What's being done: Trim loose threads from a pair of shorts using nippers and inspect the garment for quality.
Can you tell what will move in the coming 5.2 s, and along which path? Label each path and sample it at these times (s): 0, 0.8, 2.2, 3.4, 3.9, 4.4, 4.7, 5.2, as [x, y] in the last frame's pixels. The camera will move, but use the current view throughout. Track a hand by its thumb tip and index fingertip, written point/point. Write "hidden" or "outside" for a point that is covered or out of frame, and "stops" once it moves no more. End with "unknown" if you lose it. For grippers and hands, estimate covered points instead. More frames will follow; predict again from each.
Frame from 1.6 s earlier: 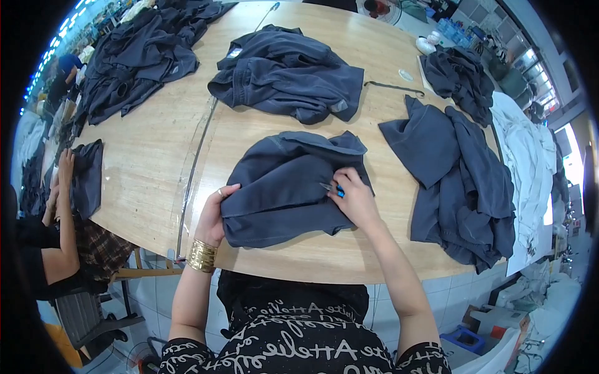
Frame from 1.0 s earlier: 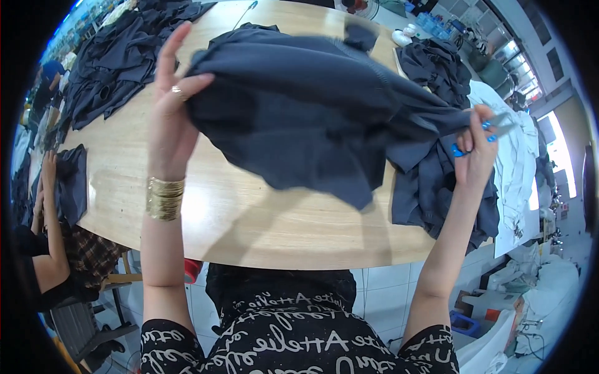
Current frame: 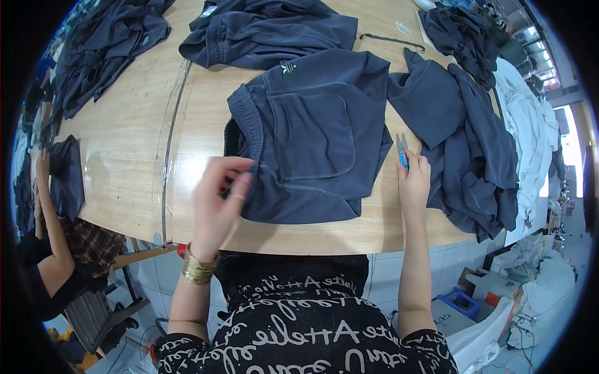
dark grey shorts: [309, 140] [302, 139] [303, 140] [319, 220] [277, 209] [302, 165] [274, 182] [307, 217]
blue thread nippers: [402, 153] [379, 180] [405, 167] [413, 170] stops
left hand: [248, 177]/[250, 165] [312, 191]/[312, 189] [215, 153]/[200, 140] [423, 302]/[388, 299] [190, 172]/[218, 169] [241, 166]/[225, 141] [257, 184]/[271, 176] [389, 295]/[348, 274]
right hand: [400, 166]/[407, 152] [384, 177]/[384, 175] [395, 169]/[406, 159] [317, 211]/[305, 202] [317, 153]/[300, 155] [480, 247]/[462, 202] [397, 160]/[398, 158] [367, 217]/[358, 205]

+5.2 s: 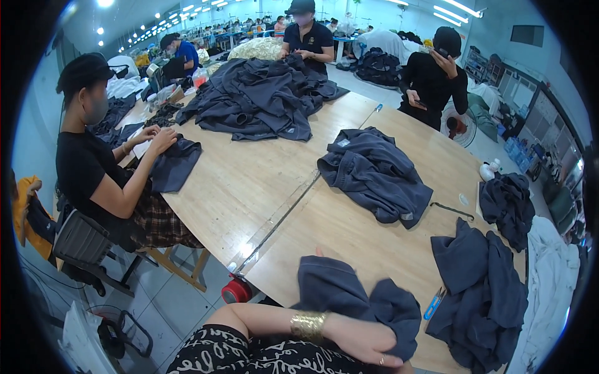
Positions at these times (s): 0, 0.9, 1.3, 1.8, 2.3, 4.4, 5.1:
dark grey shorts: [360, 304] [376, 230] [409, 230] [404, 218] [408, 254] [370, 245] [371, 247]
left hand: [394, 363]/[369, 349] [366, 225]/[375, 211] [373, 204]/[386, 186] [347, 155]/[364, 159] [439, 241]/[430, 210] [340, 273]/[347, 255] [335, 291]/[337, 257]
right hand: [391, 328]/[388, 318] [384, 229]/[386, 217] [447, 181]/[442, 165] [488, 215]/[478, 209] [447, 181]/[453, 171] [400, 288]/[402, 277] [402, 296]/[408, 277]

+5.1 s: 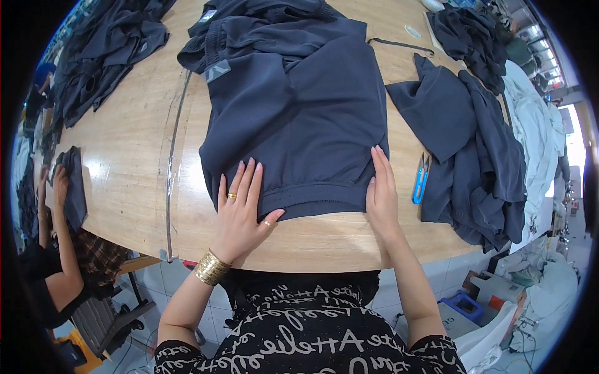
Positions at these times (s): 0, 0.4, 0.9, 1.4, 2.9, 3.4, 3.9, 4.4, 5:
dark grey shorts: [299, 140] [299, 140] [299, 140] [299, 140] [299, 140] [294, 118] [466, 35] [495, 169] [492, 170]
left hand: [281, 212]/[259, 167] [267, 203]/[246, 164] [271, 205]/[255, 169] [274, 203]/[258, 167] outside unknown
right hand: [374, 179]/[372, 150] [380, 181]/[373, 150] [378, 183]/[368, 160] [364, 176]/[367, 157] [353, 174]/[362, 158] [334, 130]/[340, 112] outside [491, 210]/[499, 215] [492, 210]/[499, 215]

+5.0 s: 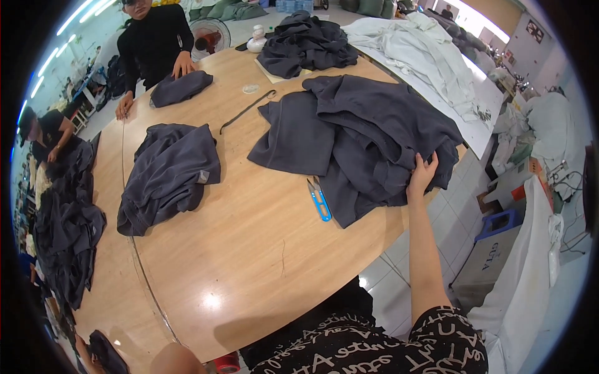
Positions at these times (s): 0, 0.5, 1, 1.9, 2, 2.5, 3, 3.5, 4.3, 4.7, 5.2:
dark grey shorts: [388, 126] [391, 125] [388, 128] [383, 127] [386, 122] [384, 122] [391, 126] [374, 121] stops
right hand: [419, 153]/[431, 149] [420, 152]/[432, 148] [422, 151]/[434, 147] [423, 153]/[431, 148] [425, 153]/[433, 148] [422, 152]/[430, 147] [414, 157]/[434, 149] [350, 19]/[378, 1] [318, 193]/[319, 165] [321, 196]/[319, 173] [314, 191]/[305, 186]

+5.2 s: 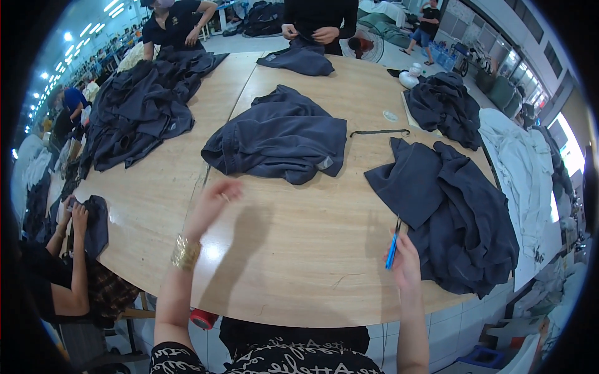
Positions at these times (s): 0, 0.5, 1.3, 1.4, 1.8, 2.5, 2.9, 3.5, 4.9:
blue thread nippers: [393, 247] [356, 154] [384, 250] [349, 237] [354, 268] [339, 267] [395, 231] [323, 280] [366, 230]
dark grey shorts: [276, 143] [283, 144] [268, 229] [268, 229] [288, 258] [292, 256] [300, 251] [283, 251] [288, 257]
left hand: [239, 192]/[243, 187] [233, 139]/[222, 140] [205, 260]/[199, 239] [228, 244]/[220, 223] [263, 282]/[253, 261] [248, 243]/[247, 226] [308, 292]/[316, 282] [300, 271]/[301, 257] [296, 235]/[301, 239]
right hand: [399, 237]/[393, 228] [340, 154]/[347, 162] [377, 247]/[376, 241] [348, 230]/[346, 220] [363, 261]/[356, 249] [341, 263]/[341, 251] [381, 232]/[388, 227] [307, 278]/[305, 261] [340, 235]/[343, 233]

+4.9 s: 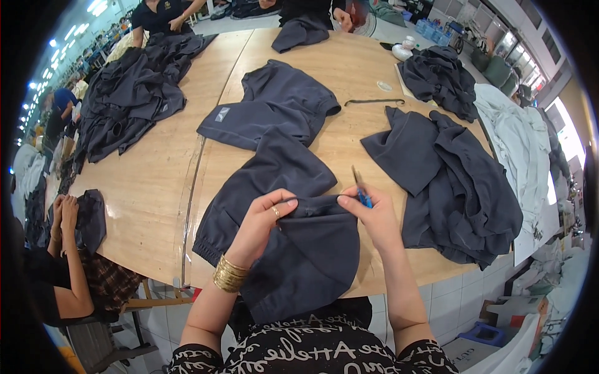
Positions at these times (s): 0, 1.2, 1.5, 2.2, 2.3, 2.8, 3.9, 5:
blue thread nippers: [362, 192] [351, 236] [325, 261] [360, 196] [359, 206] [374, 209] [314, 211] [332, 250]
dark grey shorts: [285, 224] [280, 233] [272, 224] [280, 231] [280, 230] [270, 223] [269, 252] [264, 243]
left hand: [293, 203]/[298, 206] [263, 237]/[267, 227] [312, 286]/[307, 268] [252, 214]/[255, 207] [246, 213]/[249, 203] [268, 256]/[268, 254] [236, 228]/[238, 233] [267, 242]/[272, 231]
right hand: [337, 201]/[340, 199] [346, 243]/[346, 231] [314, 261]/[307, 240] [343, 203]/[339, 189] [344, 208]/[341, 194] [355, 220]/[353, 215] [298, 230]/[301, 227] [334, 246]/[322, 235]

